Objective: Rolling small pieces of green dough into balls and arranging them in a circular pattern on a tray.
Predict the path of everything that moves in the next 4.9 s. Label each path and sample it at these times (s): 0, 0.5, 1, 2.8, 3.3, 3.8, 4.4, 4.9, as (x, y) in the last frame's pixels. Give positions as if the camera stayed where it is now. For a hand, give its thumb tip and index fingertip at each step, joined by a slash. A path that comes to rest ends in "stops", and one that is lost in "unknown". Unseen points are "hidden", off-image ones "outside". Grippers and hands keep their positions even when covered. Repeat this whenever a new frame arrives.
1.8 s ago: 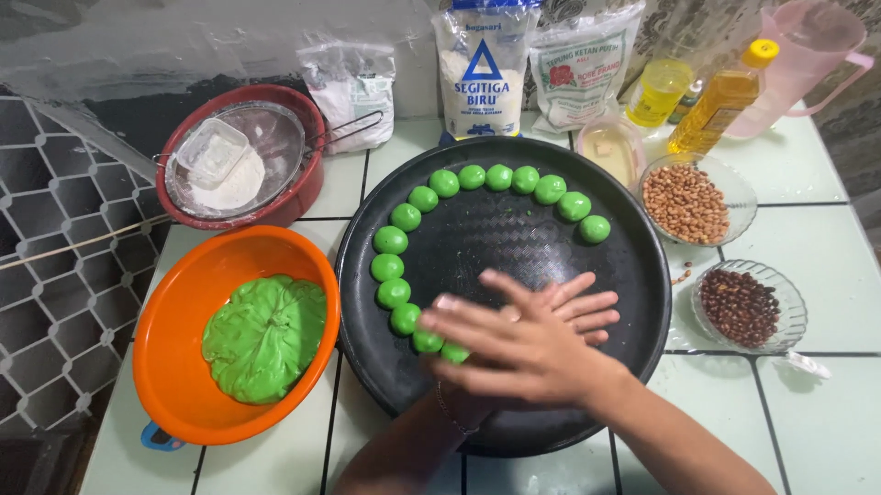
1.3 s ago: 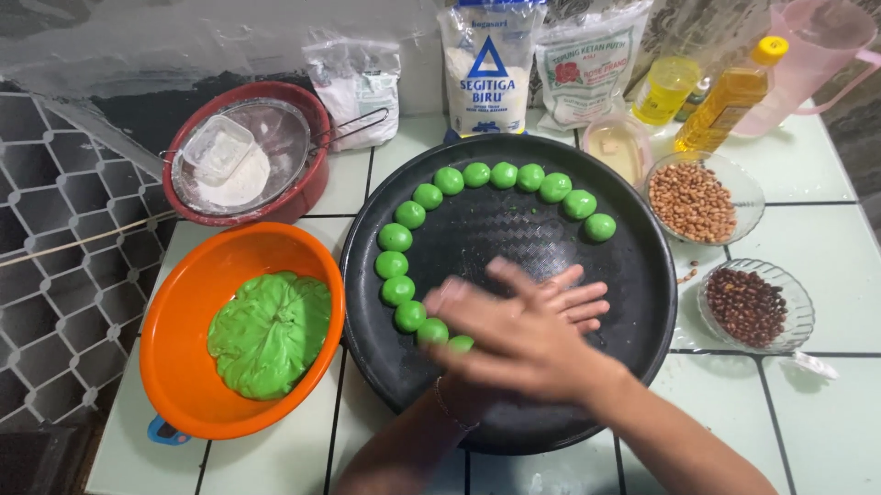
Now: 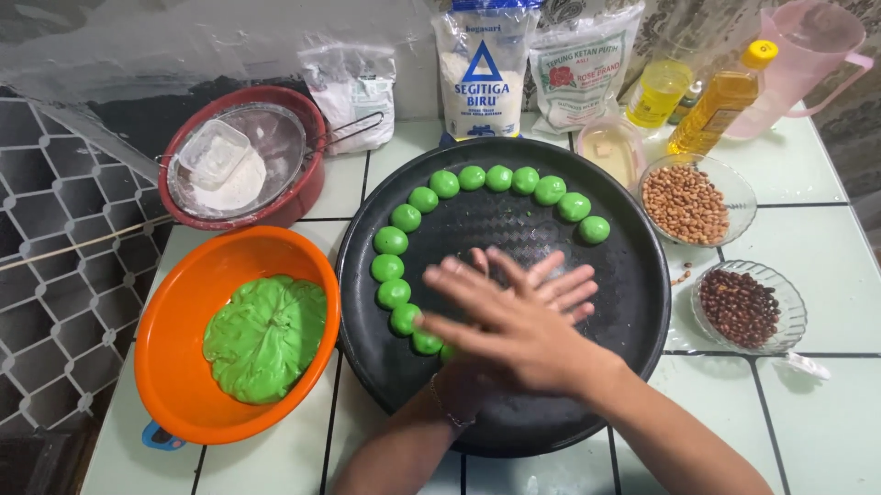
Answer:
left hand: (471, 260)/(546, 239) (454, 248)/(534, 230) (458, 258)/(528, 236) (453, 258)/(521, 227) (442, 242)/(528, 222) (449, 248)/(538, 226) (509, 264)/(527, 232) (434, 242)/(502, 236)
right hand: (461, 348)/(425, 317) (469, 313)/(442, 276) (471, 313)/(457, 261) (463, 347)/(433, 303) (483, 358)/(436, 320) (462, 377)/(416, 340) (473, 305)/(449, 253) (493, 322)/(447, 279)

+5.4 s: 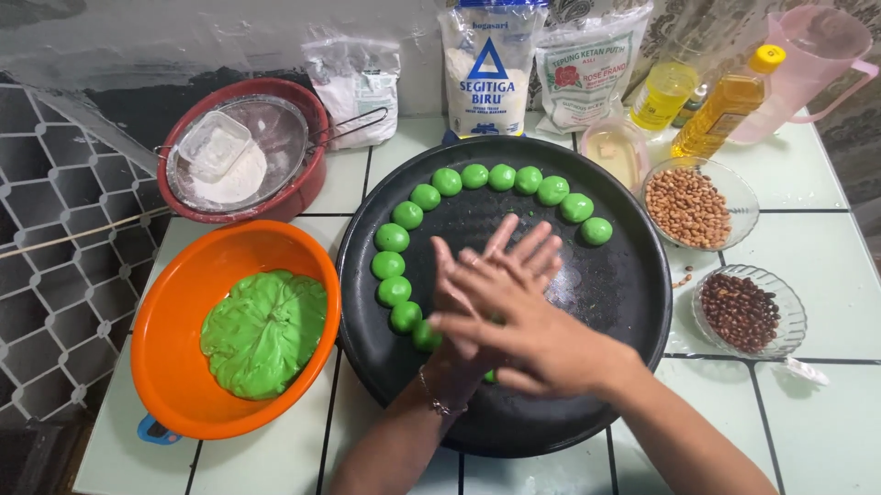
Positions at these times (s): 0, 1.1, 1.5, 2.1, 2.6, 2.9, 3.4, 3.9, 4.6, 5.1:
left hand: (439, 242)/(520, 216) (473, 256)/(549, 242) (476, 256)/(551, 241) (433, 245)/(511, 227) (413, 241)/(508, 207) (471, 247)/(563, 237) (437, 242)/(516, 229) (445, 238)/(534, 215) (458, 242)/(545, 225) (443, 240)/(534, 218)
right hand: (482, 361)/(437, 312) (496, 300)/(477, 253) (470, 345)/(441, 300) (495, 326)/(473, 267) (507, 373)/(454, 310) (499, 319)/(481, 263) (501, 327)/(476, 273) (499, 345)/(460, 295) (479, 309)/(473, 261) (490, 309)/(486, 248)

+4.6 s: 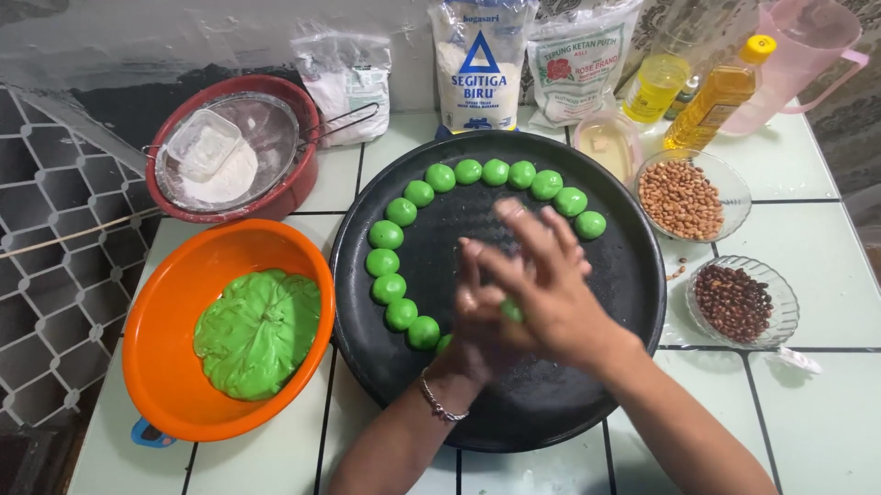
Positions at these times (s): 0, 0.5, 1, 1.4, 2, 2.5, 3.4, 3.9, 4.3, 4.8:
left hand: (451, 240)/(537, 221) (436, 239)/(527, 215) (439, 238)/(518, 213) (445, 241)/(530, 224) (431, 239)/(519, 214) (453, 245)/(540, 226) (458, 246)/(540, 228) (498, 266)/(526, 232) (464, 249)/(539, 230) (457, 242)/(528, 221)
right hand: (472, 307)/(465, 259) (484, 307)/(479, 246) (502, 297)/(478, 259) (477, 300)/(481, 249) (468, 347)/(429, 332) (463, 352)/(428, 334) (461, 378)/(425, 336) (465, 357)/(436, 293) (466, 355)/(426, 318) (475, 352)/(441, 293)

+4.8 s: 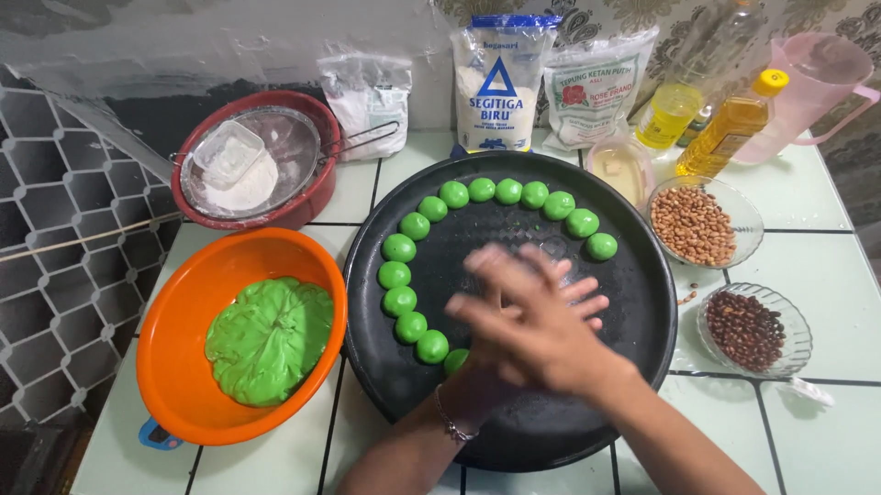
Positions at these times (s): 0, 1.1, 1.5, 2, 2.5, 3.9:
left hand: (471, 257)/(542, 239) (439, 252)/(528, 227) (440, 255)/(528, 235) (431, 255)/(524, 226) (434, 254)/(523, 229) (480, 273)/(553, 257)
right hand: (490, 365)/(457, 306) (508, 336)/(467, 306) (504, 326)/(479, 283) (498, 346)/(459, 318) (471, 360)/(442, 338) (479, 342)/(449, 316)

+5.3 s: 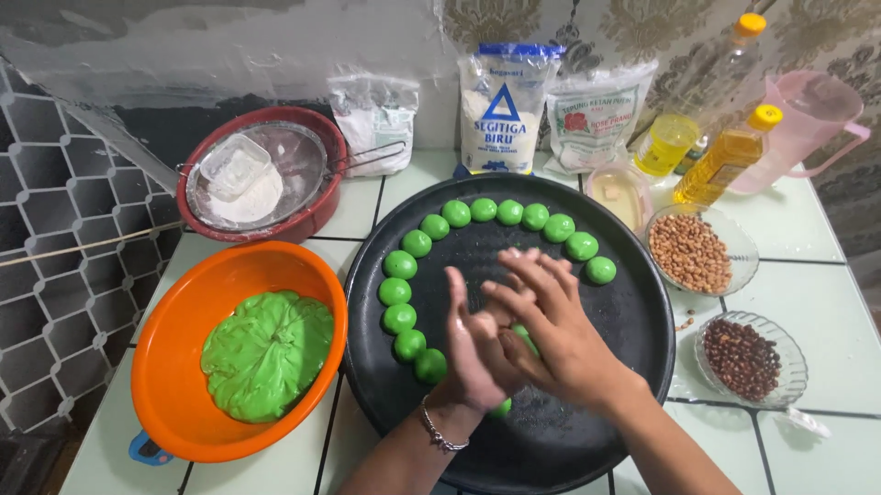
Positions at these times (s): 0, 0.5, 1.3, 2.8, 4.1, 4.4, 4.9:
green dough ball: (523, 338) (514, 331) (500, 319) hidden (503, 299) (503, 302) (502, 307)
left hand: (453, 268)/(543, 250) (465, 271)/(547, 254) (450, 257)/(527, 240) (466, 260)/(506, 238) (429, 239)/(519, 225) (441, 244)/(531, 232) (429, 243)/(511, 222)
right hand: (499, 337)/(483, 295) (496, 344)/(470, 318) (468, 321)/(445, 275) (472, 300)/(456, 252) (481, 310)/(466, 251) (454, 322)/(441, 274) (473, 314)/(465, 248)

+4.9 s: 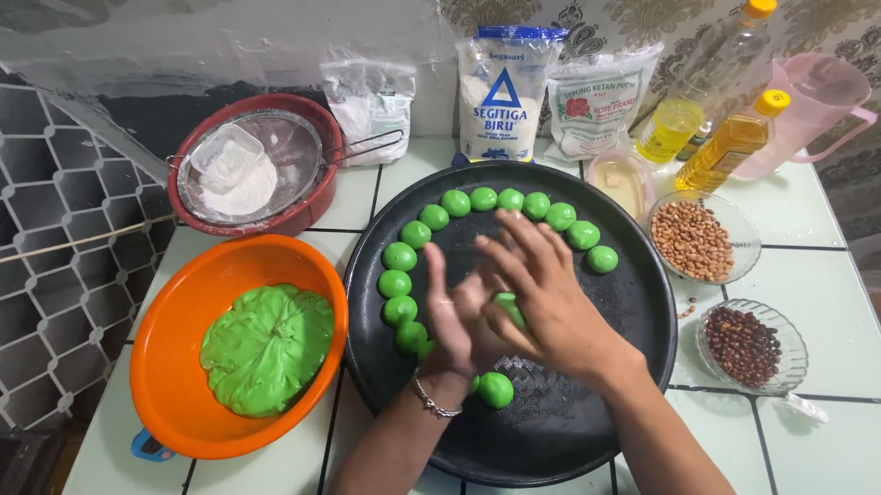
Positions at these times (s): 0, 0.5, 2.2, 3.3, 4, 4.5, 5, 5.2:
left hand: (432, 244)/(516, 222) (438, 247)/(522, 238) (437, 249)/(512, 227) (503, 283)/(524, 253) (443, 252)/(530, 231) (456, 251)/(541, 242) (448, 254)/(542, 235) (434, 243)/(530, 229)
right hand: (478, 317)/(471, 251) (480, 331)/(465, 266) (497, 330)/(471, 274) (468, 347)/(438, 312) (493, 332)/(465, 285) (486, 351)/(444, 304) (472, 355)/(436, 314) (483, 320)/(472, 264)

